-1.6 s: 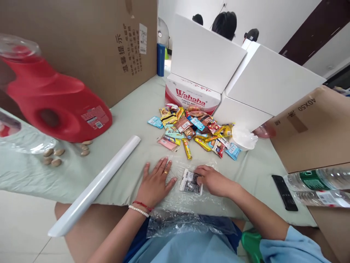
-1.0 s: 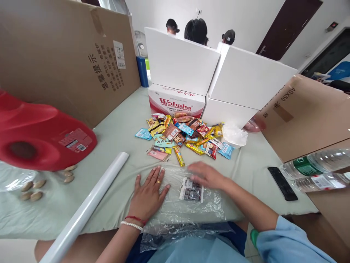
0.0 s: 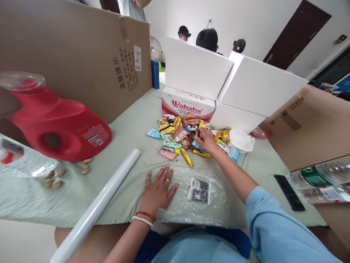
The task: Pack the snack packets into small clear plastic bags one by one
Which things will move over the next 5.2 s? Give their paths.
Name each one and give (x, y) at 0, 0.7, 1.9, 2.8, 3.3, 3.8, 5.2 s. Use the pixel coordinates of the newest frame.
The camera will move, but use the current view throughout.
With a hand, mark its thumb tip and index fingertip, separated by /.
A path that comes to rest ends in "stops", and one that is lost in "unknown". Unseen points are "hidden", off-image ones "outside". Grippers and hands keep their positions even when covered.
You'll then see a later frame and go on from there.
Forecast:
white and dark gray snack packet: (199, 191) (199, 191) (199, 191) (199, 191) (199, 191) (199, 191) (215, 172)
clear plastic bag: (197, 200) (197, 200) (204, 201) (202, 197) (209, 197) (204, 198) (194, 197)
dark brown snack packet: (197, 134) (201, 143) (206, 144) stops
left hand: (175, 185)/(173, 170) (177, 187)/(174, 170) (160, 209)/(167, 213) (174, 183)/(171, 183) (182, 193)/(184, 189) (188, 195)/(187, 191) (187, 229)/(182, 187)
right hand: (196, 138)/(197, 132) (196, 162)/(192, 156) (240, 221)/(227, 218) (164, 247)/(157, 241) (166, 239)/(164, 239) (168, 235)/(158, 233) (216, 180)/(212, 165)

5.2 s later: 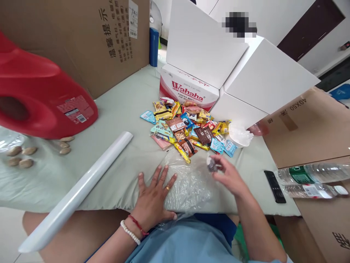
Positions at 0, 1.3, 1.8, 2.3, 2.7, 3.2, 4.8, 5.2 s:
white and dark gray snack packet: (212, 164) hidden (222, 142) stops
dark brown snack packet: (204, 136) (209, 133) (191, 187) (187, 183) (188, 187) (191, 186) (185, 183) (186, 185)
left hand: (179, 217)/(176, 176) (177, 212)/(177, 175) (175, 211)/(176, 175) (175, 210)/(176, 174) (170, 215)/(173, 176) (151, 213)/(166, 203) (154, 167)/(150, 158) (170, 177)/(167, 180)
right hand: (212, 172)/(210, 157) (206, 143)/(208, 137) (196, 195)/(190, 183) (193, 192)/(190, 179) (194, 198)/(191, 180) (212, 208)/(206, 208) (192, 194)/(180, 191) (191, 202)/(184, 191)

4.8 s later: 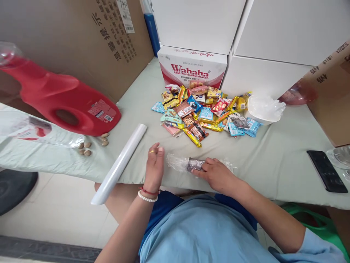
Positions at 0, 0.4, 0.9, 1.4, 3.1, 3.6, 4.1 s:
clear plastic bag: (194, 164) (194, 167) (208, 166) (197, 162) hidden (304, 84) (293, 94)
dark brown snack packet: (196, 165) (195, 167) (207, 166) (196, 162) hidden (304, 84) (293, 94)
left hand: (162, 151)/(161, 144) (179, 160)/(178, 163) (203, 172)/(210, 166) (201, 173)/(206, 172) unknown
right hand: (204, 175)/(192, 172) (200, 182)/(194, 172) (216, 158)/(213, 154) (208, 161)/(206, 162) unknown

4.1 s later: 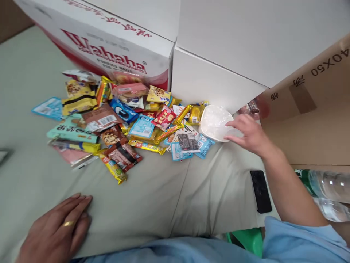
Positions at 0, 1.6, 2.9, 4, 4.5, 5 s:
clear plastic bag: hidden (261, 146) (104, 204) (86, 206) (104, 206) (111, 205)
crumpled clear plastic bag: hidden hidden hidden (177, 179) (214, 141) (226, 121)
left hand: (89, 214)/(93, 196) (56, 234)/(75, 224) (70, 221)/(77, 220) (67, 202)/(80, 200) (80, 210)/(95, 202) (90, 210)/(103, 200)
right hand: (228, 131)/(227, 127) (258, 145)/(258, 152) (120, 207)/(136, 185) (175, 179)/(184, 167) (208, 146)/(216, 138) (224, 126)/(229, 123)

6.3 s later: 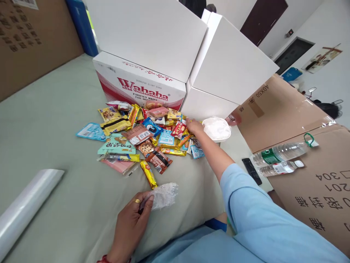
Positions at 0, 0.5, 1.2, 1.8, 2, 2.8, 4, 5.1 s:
white and dark gray snack packet: (200, 144) (200, 144) (200, 144) (186, 139) (189, 138) stops
clear plastic bag: (164, 196) (164, 196) (164, 195) (162, 194) (157, 191) (164, 198) (153, 192) (157, 200)
left hand: (153, 197)/(154, 196) (154, 197)/(155, 195) (156, 196)/(154, 196) (152, 195)/(147, 196) (146, 198)/(142, 199) (153, 198)/(158, 197) (131, 193)/(133, 198) (143, 201)/(139, 202)
right hand: (187, 117)/(191, 122) (201, 124)/(199, 122) unknown

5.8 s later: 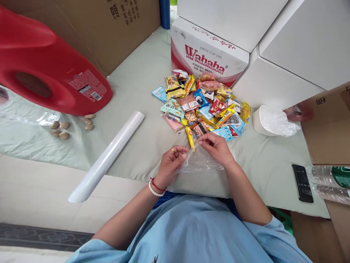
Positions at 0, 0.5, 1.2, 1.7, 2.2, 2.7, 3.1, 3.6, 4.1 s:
clear plastic bag: (202, 155) (205, 155) (208, 164) (212, 175) (199, 173) (207, 167) (222, 174) (217, 176) (207, 178)
yellow snack bar: (190, 137) (190, 137) (190, 137) (191, 142) (200, 148) (200, 148) (200, 148) (200, 148) (182, 110)
left hand: (188, 153)/(187, 152) (188, 157)/(184, 158) (181, 160)/(185, 147) (202, 159)/(198, 162) (174, 152)/(173, 157) (210, 183)/(218, 184) (208, 163)/(208, 150) (208, 171)/(210, 158) (208, 171)/(210, 159)
right hand: (199, 142)/(198, 142) (200, 142)/(198, 136) (210, 187)/(200, 186) (226, 194)/(222, 191) (225, 161)/(223, 163) (233, 162)/(231, 165) (245, 170)/(243, 173) (223, 148)/(219, 148) (181, 119)/(182, 113)

